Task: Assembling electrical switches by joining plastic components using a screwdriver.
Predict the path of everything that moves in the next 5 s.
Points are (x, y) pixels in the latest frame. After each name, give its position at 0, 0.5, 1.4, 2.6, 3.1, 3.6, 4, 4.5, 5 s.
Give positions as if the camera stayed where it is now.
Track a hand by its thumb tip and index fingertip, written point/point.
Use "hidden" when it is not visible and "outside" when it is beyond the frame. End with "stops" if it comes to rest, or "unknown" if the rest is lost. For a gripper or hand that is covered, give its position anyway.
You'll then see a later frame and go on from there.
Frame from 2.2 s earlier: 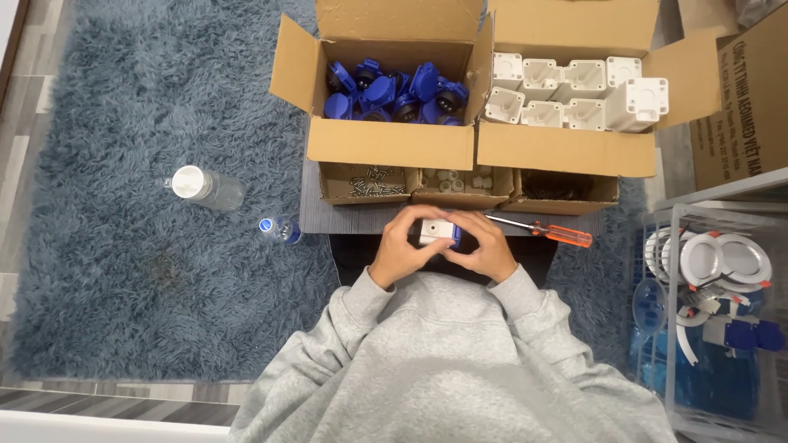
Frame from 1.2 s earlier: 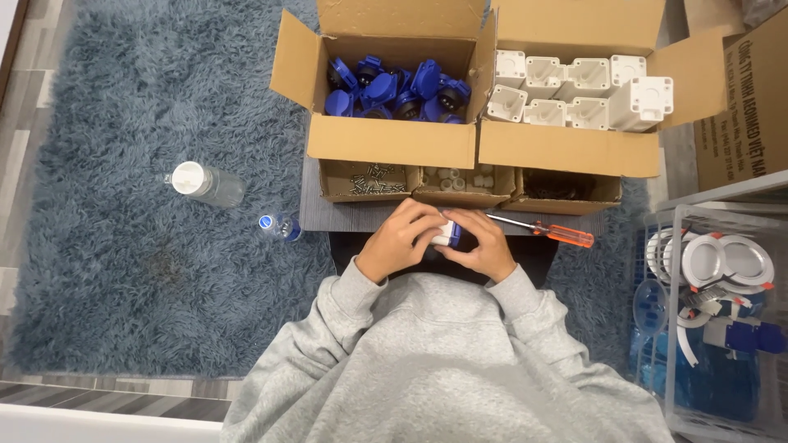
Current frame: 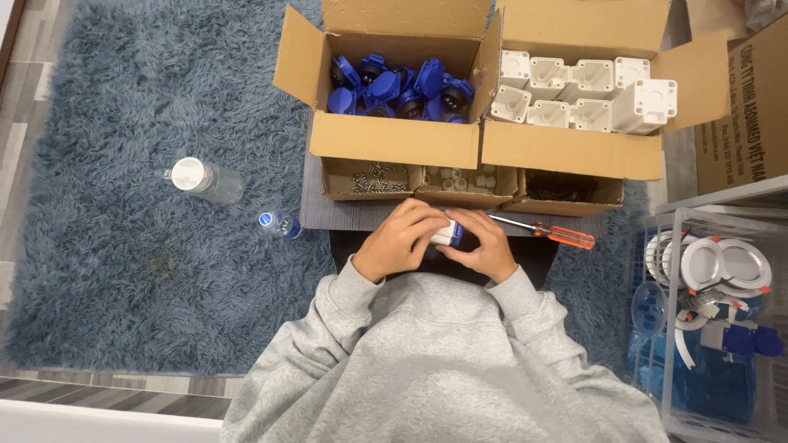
orange-handled screwdriver: (545, 230) (545, 230) (545, 230) (545, 230) (545, 230) (545, 230) (543, 232) (546, 239) (564, 251)
left hand: (433, 227)/(449, 224) (444, 229)/(447, 221) (432, 218)/(438, 212) (458, 191)/(450, 193) (459, 241)/(458, 229) (457, 241)/(458, 228) stops
right hand: (439, 244)/(447, 212) (439, 245)/(447, 213) (439, 245)/(447, 214) (440, 248)/(448, 216) (438, 249)/(449, 216) (467, 248)/(475, 222) (549, 249)/(566, 226) (560, 253)/(571, 235) (597, 267)/(603, 254)

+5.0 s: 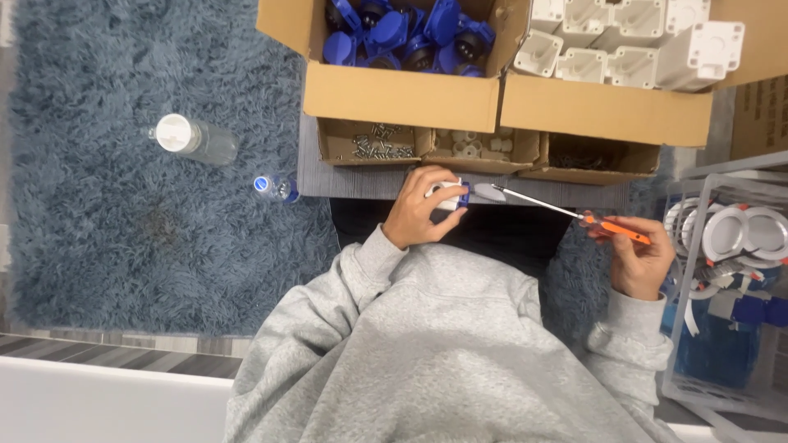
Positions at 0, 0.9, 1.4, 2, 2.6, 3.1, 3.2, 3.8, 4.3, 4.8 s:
orange-handled screwdriver: (584, 219) (560, 221) (553, 220) (547, 222) (547, 221) (550, 212) stops
right hand: (616, 236)/(625, 222) (602, 234)/(611, 224) (595, 228)/(593, 219) (582, 227)/(581, 212) (576, 226)/(578, 213) (571, 225)/(584, 211) (570, 227)/(583, 210) (580, 231)/(592, 214) (580, 225)/(587, 214) (581, 221)/(587, 209)

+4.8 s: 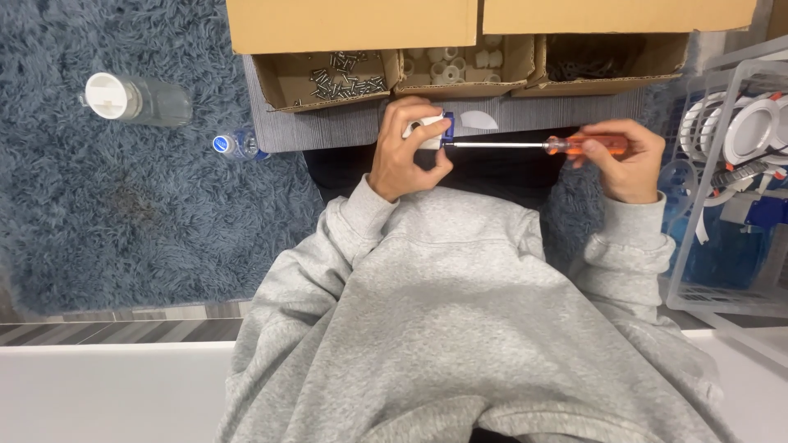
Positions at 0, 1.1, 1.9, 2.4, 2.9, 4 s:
orange-handled screwdriver: (547, 145) (549, 147) (550, 144) (551, 147) (564, 147) (570, 144)
left hand: (442, 148)/(449, 123) (443, 146)/(447, 124) (444, 148)/(447, 123) (444, 148)/(447, 123) (452, 141)/(459, 132) (448, 158)/(441, 105)
right hand: (583, 146)/(590, 131) (585, 144)/(589, 134) (576, 160)/(591, 131) (586, 157)/(597, 145) (600, 161)/(611, 151) (620, 154)/(625, 138)

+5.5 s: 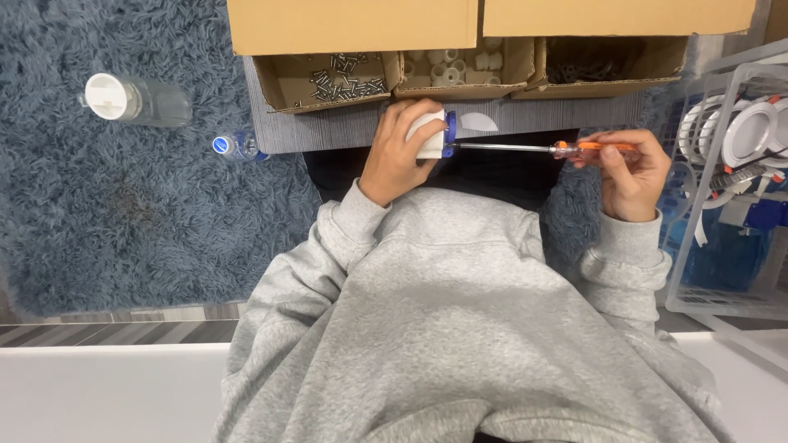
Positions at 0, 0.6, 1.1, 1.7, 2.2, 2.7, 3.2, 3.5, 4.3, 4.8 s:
left hand: (439, 148)/(446, 123) (441, 146)/(447, 121) (440, 148)/(449, 123) (454, 160)/(455, 123) (449, 149)/(455, 123) stops
right hand: (605, 149)/(609, 141) (597, 140)/(586, 146) (581, 164)/(587, 149) (579, 153)/(585, 137) (580, 153)/(590, 138) (582, 146)/(587, 135) (588, 137)/(585, 132) (574, 157)/(587, 134) (589, 137)/(581, 134) (589, 137)/(576, 134)

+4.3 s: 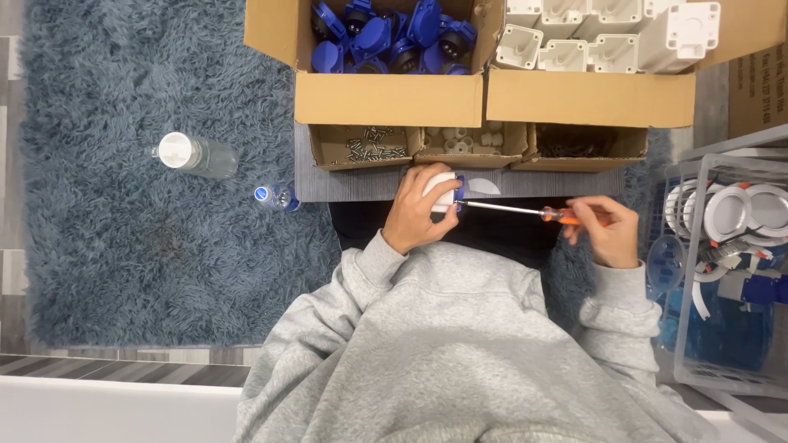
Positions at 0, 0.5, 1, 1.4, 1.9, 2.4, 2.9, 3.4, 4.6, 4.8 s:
left hand: (456, 205)/(462, 182) (455, 205)/(462, 183) (452, 205)/(458, 181) (452, 207)/(457, 182) (453, 203)/(457, 179) (458, 200)/(464, 189) (410, 155)/(408, 154) (460, 210)/(454, 176) (461, 205)/(460, 188) (459, 204)/(463, 187)
right hand: (580, 203)/(573, 201) (580, 202)/(569, 200) (575, 215)/(571, 198) (571, 229)/(583, 213) (571, 219)/(570, 206) (578, 225)/(581, 212) (587, 225)/(590, 212) (585, 231)/(590, 213) (605, 214)/(603, 208) (600, 212)/(598, 206)

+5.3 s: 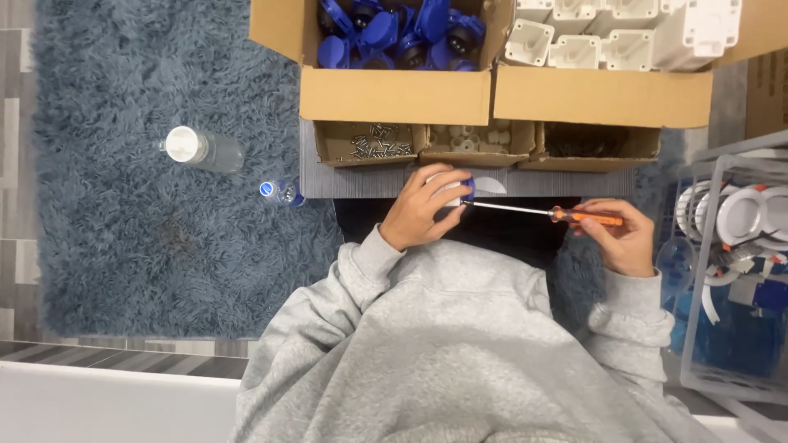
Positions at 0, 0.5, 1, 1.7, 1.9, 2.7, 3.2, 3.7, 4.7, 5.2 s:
orange-handled screwdriver: (550, 213) (551, 216) (548, 217) (551, 213) (551, 211) (553, 212) (559, 211) (567, 213) (571, 211) (582, 206)
left hand: (461, 206)/(469, 191) (461, 207)/(470, 193) (464, 206)/(473, 193) (464, 203)/(472, 190) (462, 203)/(473, 191) (462, 202)/(472, 191) (466, 201)/(472, 191) (467, 203)/(468, 192) (419, 164)/(411, 159) (469, 214)/(459, 166)
right hand: (584, 225)/(590, 211) (586, 217)/(585, 207) (592, 207)/(582, 206) (585, 211)/(584, 203) (579, 217)/(588, 204) (596, 203)/(583, 201) (587, 217)/(593, 207) (597, 229)/(606, 219) (601, 230)/(609, 217) (621, 226)/(629, 207)

